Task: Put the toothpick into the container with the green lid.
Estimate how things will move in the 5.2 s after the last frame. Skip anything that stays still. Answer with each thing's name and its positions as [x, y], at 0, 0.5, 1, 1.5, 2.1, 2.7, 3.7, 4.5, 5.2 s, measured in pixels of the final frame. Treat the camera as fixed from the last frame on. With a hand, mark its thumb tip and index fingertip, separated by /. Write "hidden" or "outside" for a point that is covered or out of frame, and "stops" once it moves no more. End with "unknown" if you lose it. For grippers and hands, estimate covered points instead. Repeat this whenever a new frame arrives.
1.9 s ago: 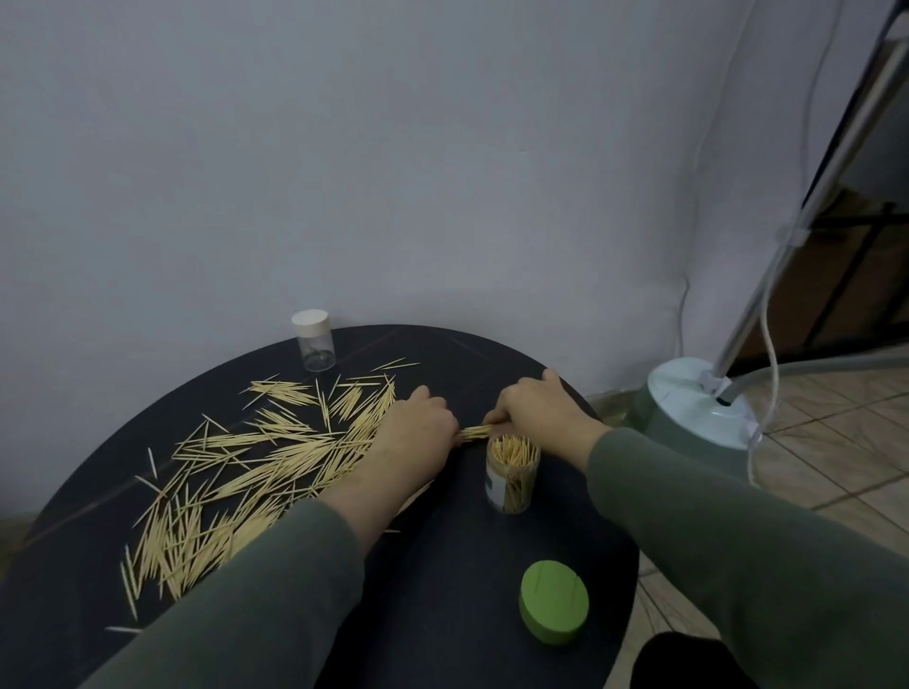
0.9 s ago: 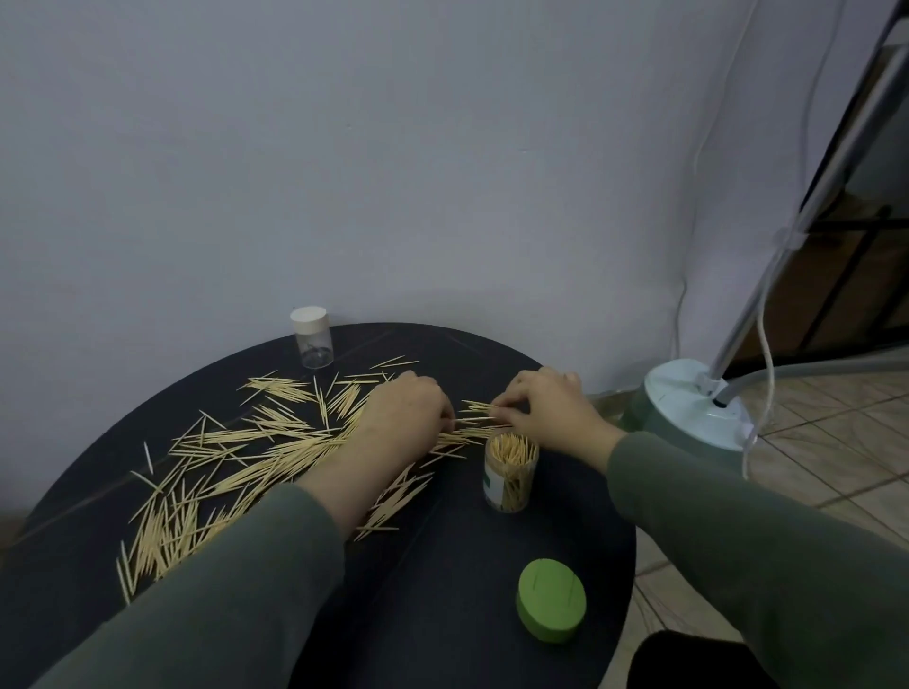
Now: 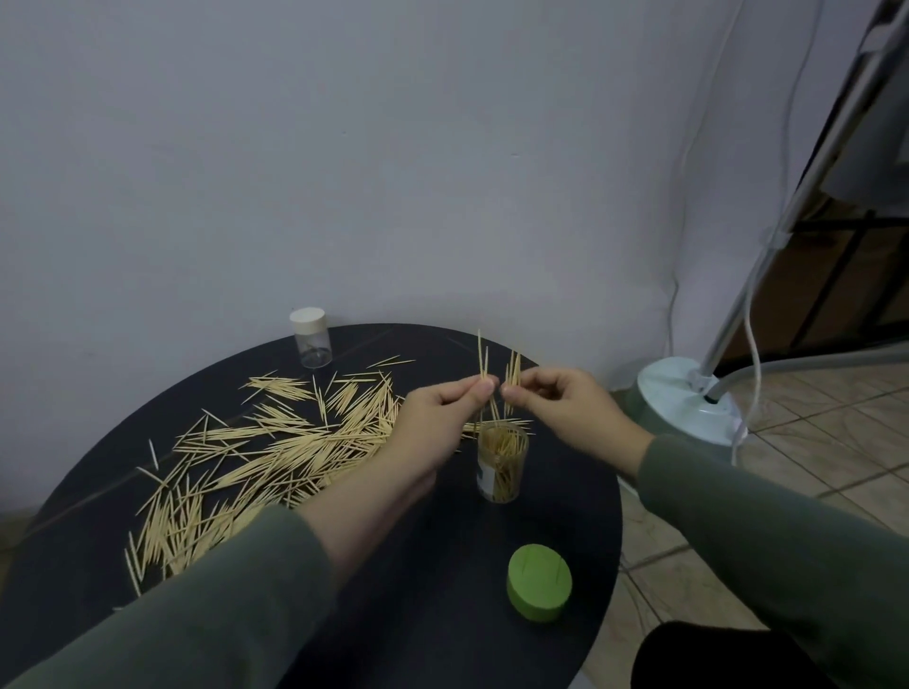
small bunch of wooden toothpicks: [484, 375] [489, 369] [496, 402] [500, 424] hidden hidden hidden hidden hidden
small bunch of wooden toothpicks: [511, 382] [512, 388] [511, 424] [513, 435] hidden hidden hidden hidden hidden
small bunch of wooden toothpicks: hidden hidden hidden hidden hidden hidden [452, 433] [450, 434] [466, 406]
small bunch of wooden toothpicks: hidden hidden hidden hidden hidden hidden [480, 430] [481, 429] [496, 388]
left hand: [489, 382]/[496, 375] [494, 370]/[505, 366] [500, 423]/[510, 411] [509, 439]/[514, 377] [490, 467]/[497, 421] [498, 438]/[506, 420] [451, 428]/[446, 421] [450, 424]/[454, 412] [460, 398]/[463, 387]
right hand: [500, 390]/[497, 391] [501, 403]/[497, 396] [494, 436]/[496, 428] [500, 470]/[495, 416] [494, 469]/[493, 426] [519, 483]/[509, 438] [491, 417]/[484, 418] [499, 422]/[491, 430] [500, 402]/[496, 398]

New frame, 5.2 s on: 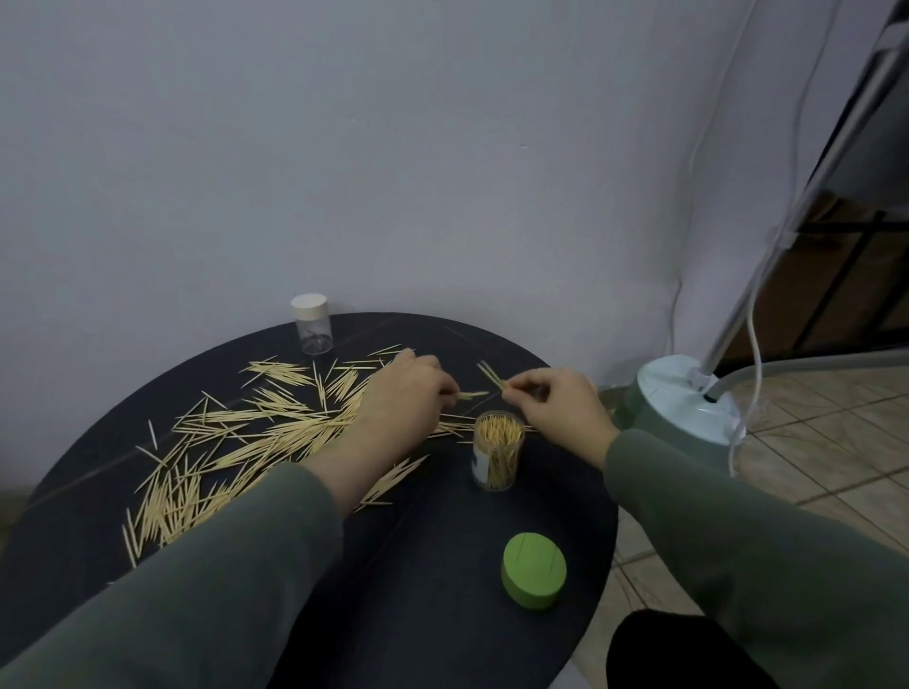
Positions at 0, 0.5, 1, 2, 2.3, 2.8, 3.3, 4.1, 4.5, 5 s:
small bunch of wooden toothpicks: [466, 395] [485, 362] [498, 399] hidden hidden hidden hidden hidden hidden hidden
small bunch of wooden toothpicks: [496, 378] [513, 373] [513, 407] hidden hidden hidden hidden hidden hidden hidden
left hand: [460, 387]/[463, 377] [488, 354]/[497, 342] [504, 410]/[509, 391] [502, 451]/[516, 425] [502, 466]/[510, 426] [441, 434]/[442, 396] [435, 421]/[435, 396] [428, 424]/[426, 410] [429, 425]/[439, 416] [433, 418]/[432, 412]
right hand: [499, 393]/[496, 389] [506, 380]/[504, 371] [508, 422]/[507, 414] [493, 460]/[486, 420] [495, 460]/[486, 414] [505, 423]/[494, 403] [488, 405]/[477, 408] [467, 407]/[443, 385] [471, 407]/[464, 405] [479, 405]/[477, 405]

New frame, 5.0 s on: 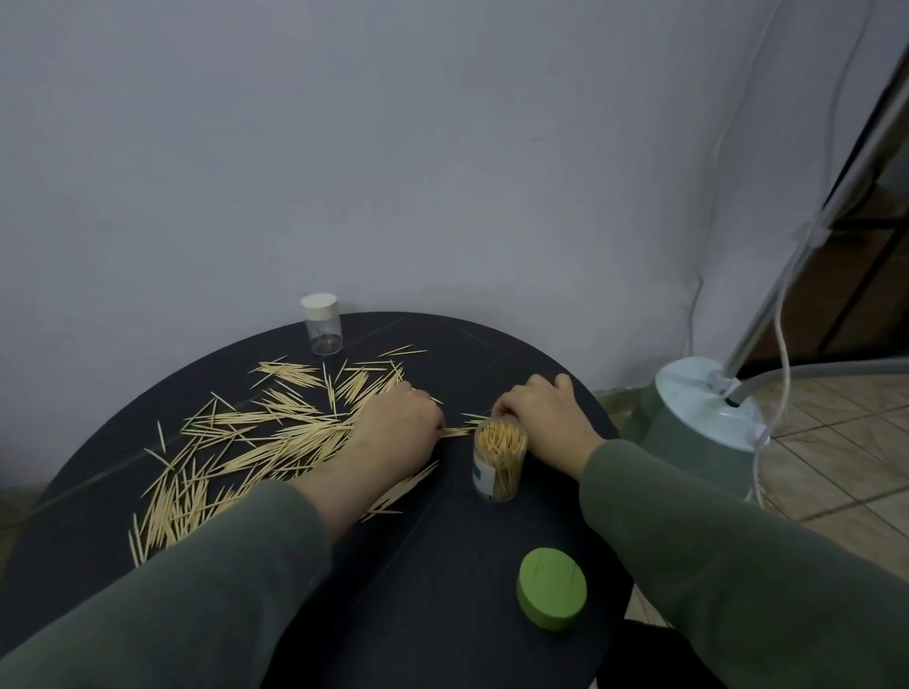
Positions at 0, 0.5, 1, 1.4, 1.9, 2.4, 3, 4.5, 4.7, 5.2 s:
small bunch of wooden toothpicks: [450, 432] [451, 431] [456, 428] [471, 371] [493, 432] hidden hidden hidden hidden hidden
small bunch of wooden toothpicks: [479, 419] [483, 408] [517, 373] [511, 368] [510, 404] hidden hidden hidden hidden hidden
left hand: [445, 422]/[444, 416] [443, 419]/[446, 411] [450, 413]/[452, 407] [470, 366]/[482, 355] [496, 420]/[499, 408] [485, 428]/[513, 379] [474, 425]/[501, 411] [446, 425]/[445, 412] [448, 427]/[448, 421] [449, 414]/[448, 412]
right hand: [493, 409]/[491, 409] [491, 404]/[490, 409] [511, 368]/[503, 366] [508, 352]/[495, 351] [506, 411]/[500, 412] [504, 457]/[498, 411] [510, 478]/[489, 428] [512, 425]/[513, 405] [515, 422]/[512, 405] [515, 410]/[512, 406]

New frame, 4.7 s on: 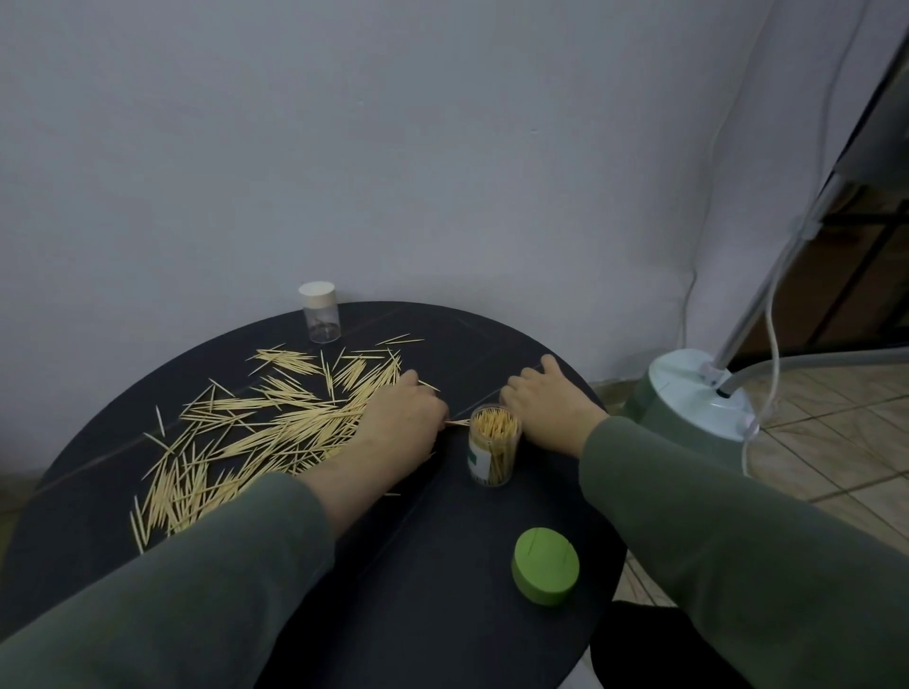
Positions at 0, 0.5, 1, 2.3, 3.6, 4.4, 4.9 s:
small bunch of wooden toothpicks: [454, 422] [454, 407] [472, 354] hidden hidden hidden hidden
small bunch of wooden toothpicks: hidden [507, 391] [512, 373] hidden hidden hidden hidden
left hand: [445, 413]/[445, 408] [446, 400]/[445, 398] [474, 360]/[478, 351] [493, 447]/[511, 407] [487, 441]/[493, 417] [475, 433]/[486, 409] [472, 418]/[468, 407]
right hand: [510, 409]/[508, 393] [511, 397]/[508, 393] [506, 370]/[491, 366] [489, 456]/[483, 421] stops

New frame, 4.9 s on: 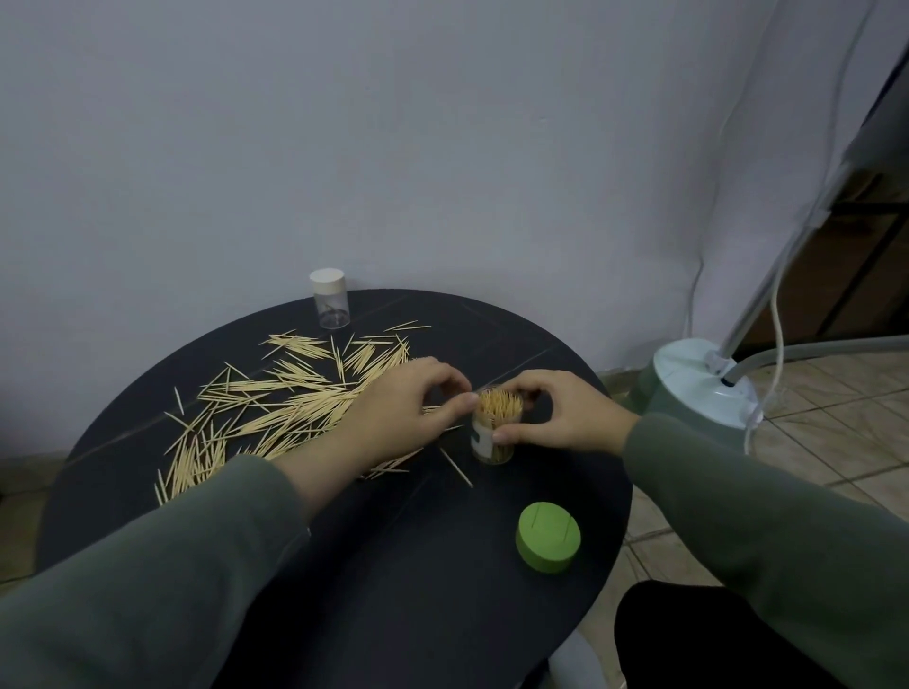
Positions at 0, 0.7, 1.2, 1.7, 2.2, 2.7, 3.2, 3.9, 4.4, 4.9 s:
small bunch of wooden toothpicks: hidden hidden [353, 447] [348, 436] [355, 425] [360, 397] [366, 389] [462, 351] [475, 360] [475, 364]
small bunch of wooden toothpicks: hidden hidden [383, 432] [376, 420] [375, 406] [392, 374] [407, 355] [482, 336] [503, 346] [494, 357]
left hand: [478, 397]/[474, 387] [352, 484]/[364, 461] [345, 459]/[358, 438] [344, 446]/[349, 433] [348, 428]/[345, 419] [363, 392]/[362, 392] [375, 384]/[370, 389] [462, 348]/[467, 341] [473, 364]/[481, 351] [477, 368]/[486, 361]
right hand: [493, 433]/[486, 396] [419, 483]/[439, 460] [397, 425]/[389, 420] [385, 414]/[393, 408] [390, 392]/[399, 400] [400, 368]/[403, 371] [400, 353]/[401, 351] [475, 343]/[468, 335] [488, 353]/[493, 356] [486, 366]/[480, 360]

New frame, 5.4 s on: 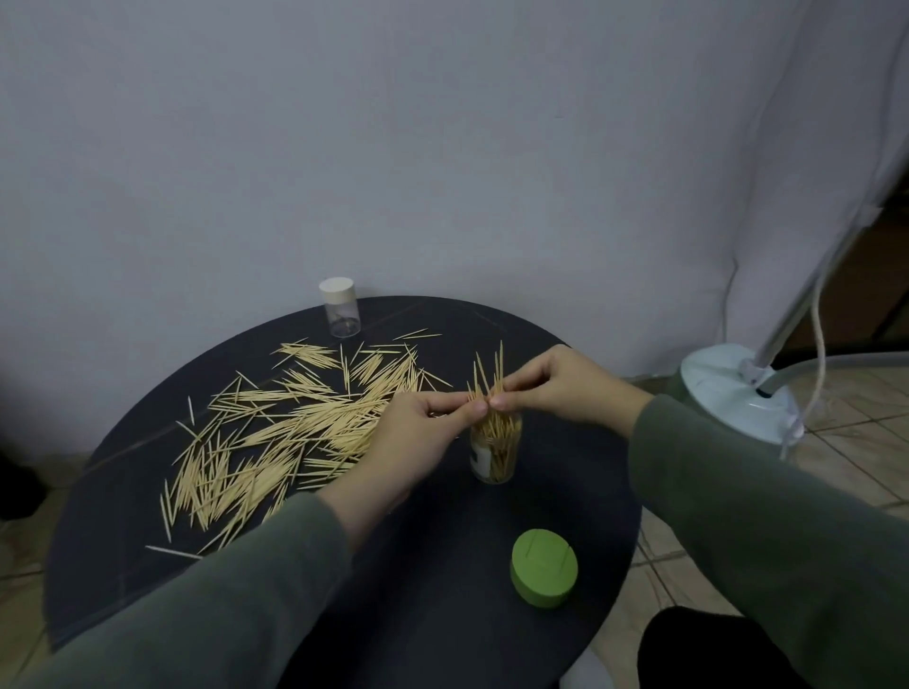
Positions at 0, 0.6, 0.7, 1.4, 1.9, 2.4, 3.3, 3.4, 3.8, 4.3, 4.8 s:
clear open toothpick container: [494, 448] [494, 448] [494, 448] [482, 432] [482, 433] [484, 437] [484, 446] [483, 446] [481, 454] hidden hidden
small bunch of wooden toothpicks: [498, 386] [501, 407] [502, 406] hidden hidden hidden hidden hidden hidden hidden hidden
left hand: [484, 403]/[486, 395] [490, 407]/[490, 364] [498, 417]/[498, 366] [482, 427]/[483, 362] [490, 434]/[485, 370] [490, 442]/[489, 385] [484, 456]/[490, 420] [486, 458]/[492, 420] [389, 453]/[401, 445] [371, 486]/[377, 480] [354, 446]/[359, 422]
right hand: [484, 402]/[480, 396] [502, 428]/[489, 398] [504, 430]/[486, 388] [475, 442]/[479, 413] [477, 438]/[483, 407] [476, 443]/[485, 409] [483, 462]/[491, 425] [484, 468]/[488, 419] [415, 429]/[411, 399] [408, 419]/[409, 418] [394, 435]/[381, 412]

